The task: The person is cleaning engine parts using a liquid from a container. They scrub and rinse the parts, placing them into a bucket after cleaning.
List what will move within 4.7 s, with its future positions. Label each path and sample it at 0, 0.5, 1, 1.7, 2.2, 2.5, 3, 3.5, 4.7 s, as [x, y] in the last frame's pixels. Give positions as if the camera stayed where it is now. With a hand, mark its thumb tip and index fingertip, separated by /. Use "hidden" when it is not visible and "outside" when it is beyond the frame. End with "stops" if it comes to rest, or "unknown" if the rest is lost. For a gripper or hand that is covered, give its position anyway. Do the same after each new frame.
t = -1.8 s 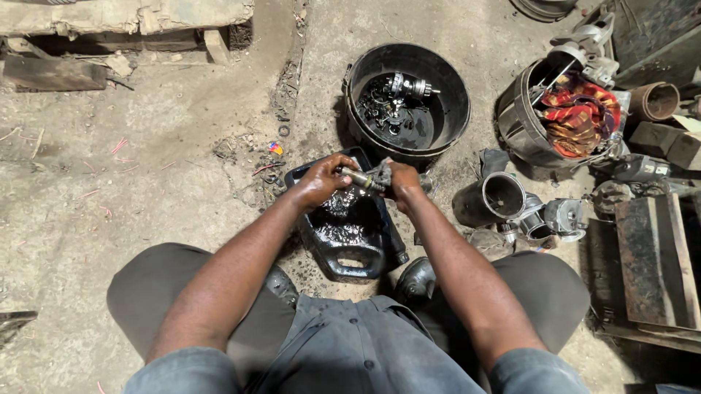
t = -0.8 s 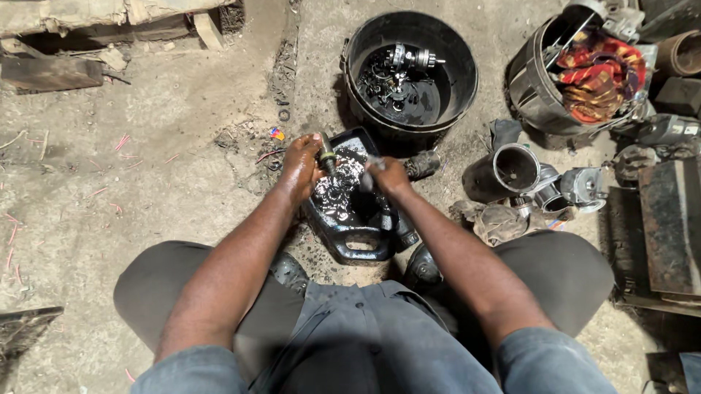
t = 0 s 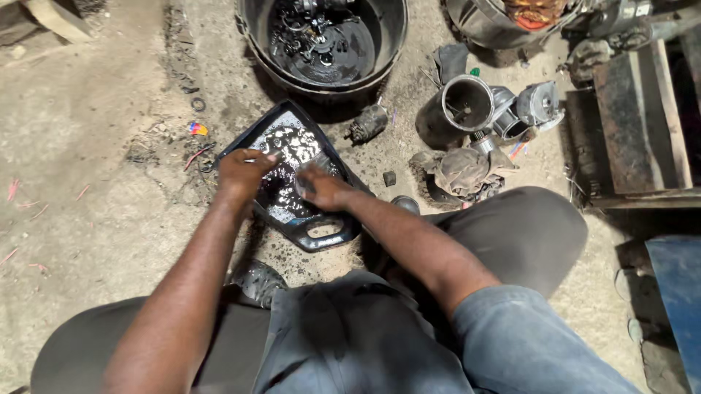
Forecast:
cylindrical metal shaft with yellowish ring: [259, 164] [269, 170] [266, 163] [247, 153] [257, 163] [253, 160] [258, 167] [287, 159] [294, 153]
small gray scrubbing rag: [310, 175] [429, 163] hidden hidden hidden hidden hidden hidden hidden
left hand: [273, 158]/[268, 158] [271, 164]/[270, 165] [266, 163]/[259, 157] [259, 148]/[250, 143] [271, 167]/[263, 159] [271, 167]/[259, 158] [260, 160]/[250, 159] [274, 139]/[274, 150] [281, 146]/[273, 148]
right hand: [314, 171]/[307, 168] [393, 172]/[395, 167] [418, 165]/[421, 151] [280, 202]/[264, 180] [322, 197]/[306, 185] [330, 181]/[324, 174] [308, 158]/[313, 153] [302, 135]/[302, 131] [288, 143]/[288, 147]

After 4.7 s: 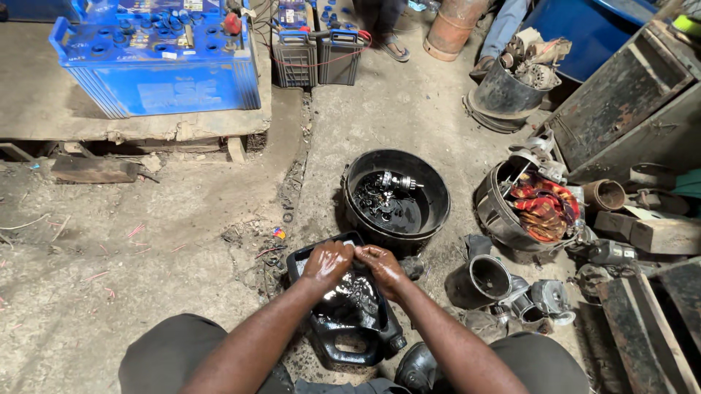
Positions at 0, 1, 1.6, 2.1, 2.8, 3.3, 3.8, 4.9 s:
cylindrical metal shaft with yellowish ring: [355, 259] [348, 256] [349, 257] [352, 263] [348, 253] [351, 257] [355, 255] [374, 269]
left hand: [346, 253]/[339, 254] [342, 264]/[340, 256] [346, 250]/[336, 260] [334, 259]/[337, 257] [328, 253]/[336, 242] [339, 268]/[337, 262] [351, 268]/[343, 251] [363, 269]/[358, 265]
right hand: [356, 249]/[353, 253] [353, 250]/[354, 255] [354, 248]/[356, 252] [351, 248]/[350, 259] [357, 242]/[356, 255] [354, 250]/[354, 254] [359, 250]/[356, 252] [364, 256]/[362, 266]

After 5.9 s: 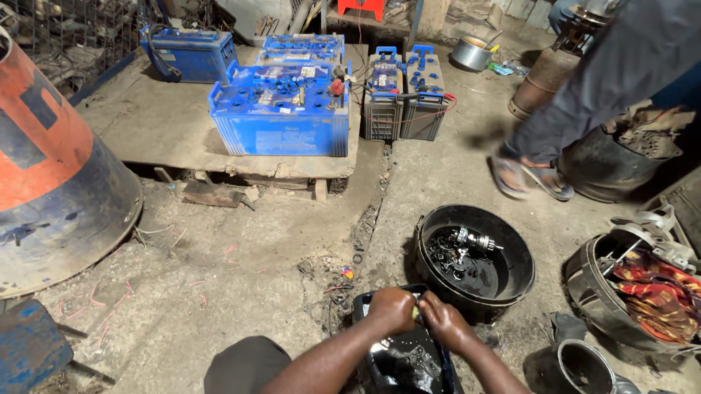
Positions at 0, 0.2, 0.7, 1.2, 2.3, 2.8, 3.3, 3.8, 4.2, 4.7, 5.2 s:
cylindrical metal shaft with yellowish ring: [416, 312] [424, 311] [405, 307] [399, 297] [396, 294] [395, 295] [399, 297] [403, 304] [393, 297] [393, 299] [392, 291]
left hand: [410, 320]/[403, 318] [408, 310]/[411, 299] [404, 313]/[404, 305] [394, 309]/[395, 299] [386, 310]/[389, 306] [378, 303]/[384, 298] [390, 314]/[389, 296] [385, 307]/[384, 304] [387, 315]/[395, 306] [388, 320]/[395, 304] [380, 306]/[389, 294]
right hand: [424, 303]/[427, 299] [429, 296]/[424, 305] [413, 297]/[416, 292] [407, 302]/[408, 295] [401, 294]/[403, 286] [403, 293]/[406, 290] [408, 287]/[406, 298] [403, 293]/[404, 299] [400, 301]/[402, 295] [404, 306]/[408, 299] [406, 291]/[410, 284]

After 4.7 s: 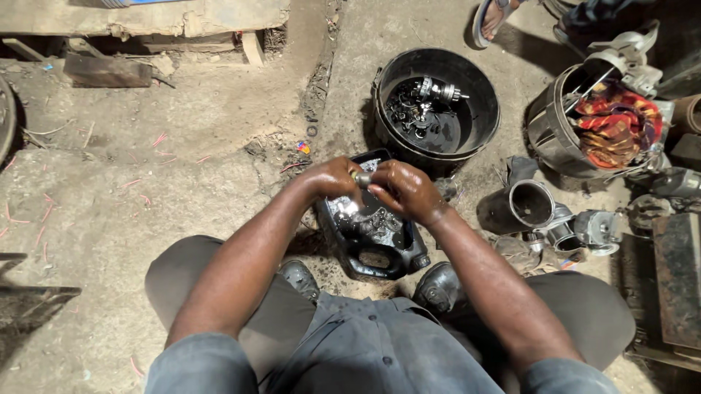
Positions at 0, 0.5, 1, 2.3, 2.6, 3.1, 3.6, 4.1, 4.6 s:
cylindrical metal shaft with yellowish ring: [361, 178] [360, 169] [363, 171] [383, 193] [375, 182] [391, 189] [385, 190] [376, 182] [371, 173]
left hand: [358, 200]/[364, 182] [349, 185]/[357, 172] [347, 181]/[351, 174] [369, 199]/[368, 183] [361, 195]/[355, 190] [378, 185]/[376, 179] [370, 184]/[372, 186] [367, 193]/[369, 183] [371, 191]/[372, 177]
right hand: [372, 186]/[377, 176] [375, 168]/[380, 159] [380, 163]/[378, 166] [380, 182]/[382, 188] [379, 181]/[378, 175] [392, 173]/[380, 178] [386, 175]/[382, 183] [382, 176]/[383, 171] [384, 165]/[388, 165]

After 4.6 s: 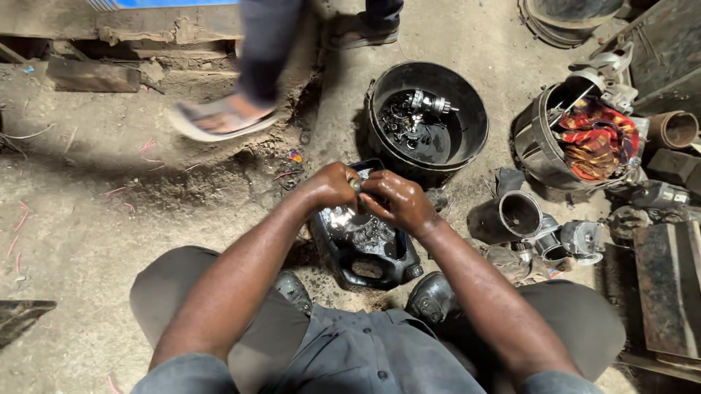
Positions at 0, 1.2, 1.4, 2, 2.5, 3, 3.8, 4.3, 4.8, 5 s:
left hand: [358, 203]/[359, 189] [357, 210]/[362, 193] [344, 195]/[348, 184] [339, 195]/[345, 192] [346, 202]/[349, 199] [346, 193]/[349, 186] [347, 200]/[353, 185] [350, 203]/[355, 195] [350, 205]/[346, 190] [343, 192]/[347, 184]
right hand: [371, 177]/[375, 178] [362, 195]/[360, 181] [366, 180]/[365, 179] [369, 171]/[366, 179] [363, 191]/[364, 181] [362, 182]/[364, 177] [369, 187]/[368, 186] [362, 193]/[365, 190] [351, 211]/[352, 195] [369, 181]/[369, 185]

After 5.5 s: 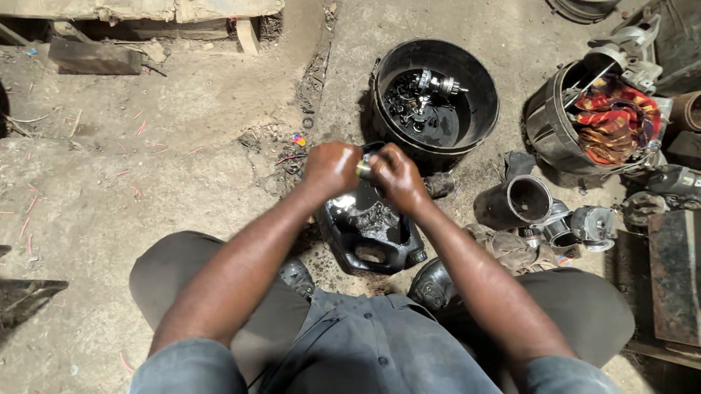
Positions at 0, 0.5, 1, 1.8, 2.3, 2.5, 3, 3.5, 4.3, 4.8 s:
cylindrical metal shaft with yellowish ring: [365, 170] [364, 165] [366, 164] [371, 160] [380, 165] [395, 175] [384, 167] [386, 173] [377, 164] [380, 164]
left hand: [346, 172]/[349, 173] [350, 180]/[356, 172] [347, 174]/[356, 169] [345, 157]/[350, 156] [359, 167]/[357, 169] [377, 174]/[372, 165] [367, 175]/[363, 179] [368, 156]/[363, 156] [368, 185]/[369, 179] [367, 175]/[364, 178]
right hand: [380, 161]/[382, 162] [374, 163]/[380, 161] [374, 168]/[381, 158] [376, 158]/[372, 147] [382, 161]/[380, 157] [385, 155]/[377, 172] [391, 155]/[402, 177] [374, 153]/[368, 172] [390, 142]/[400, 161] [387, 144]/[400, 168]

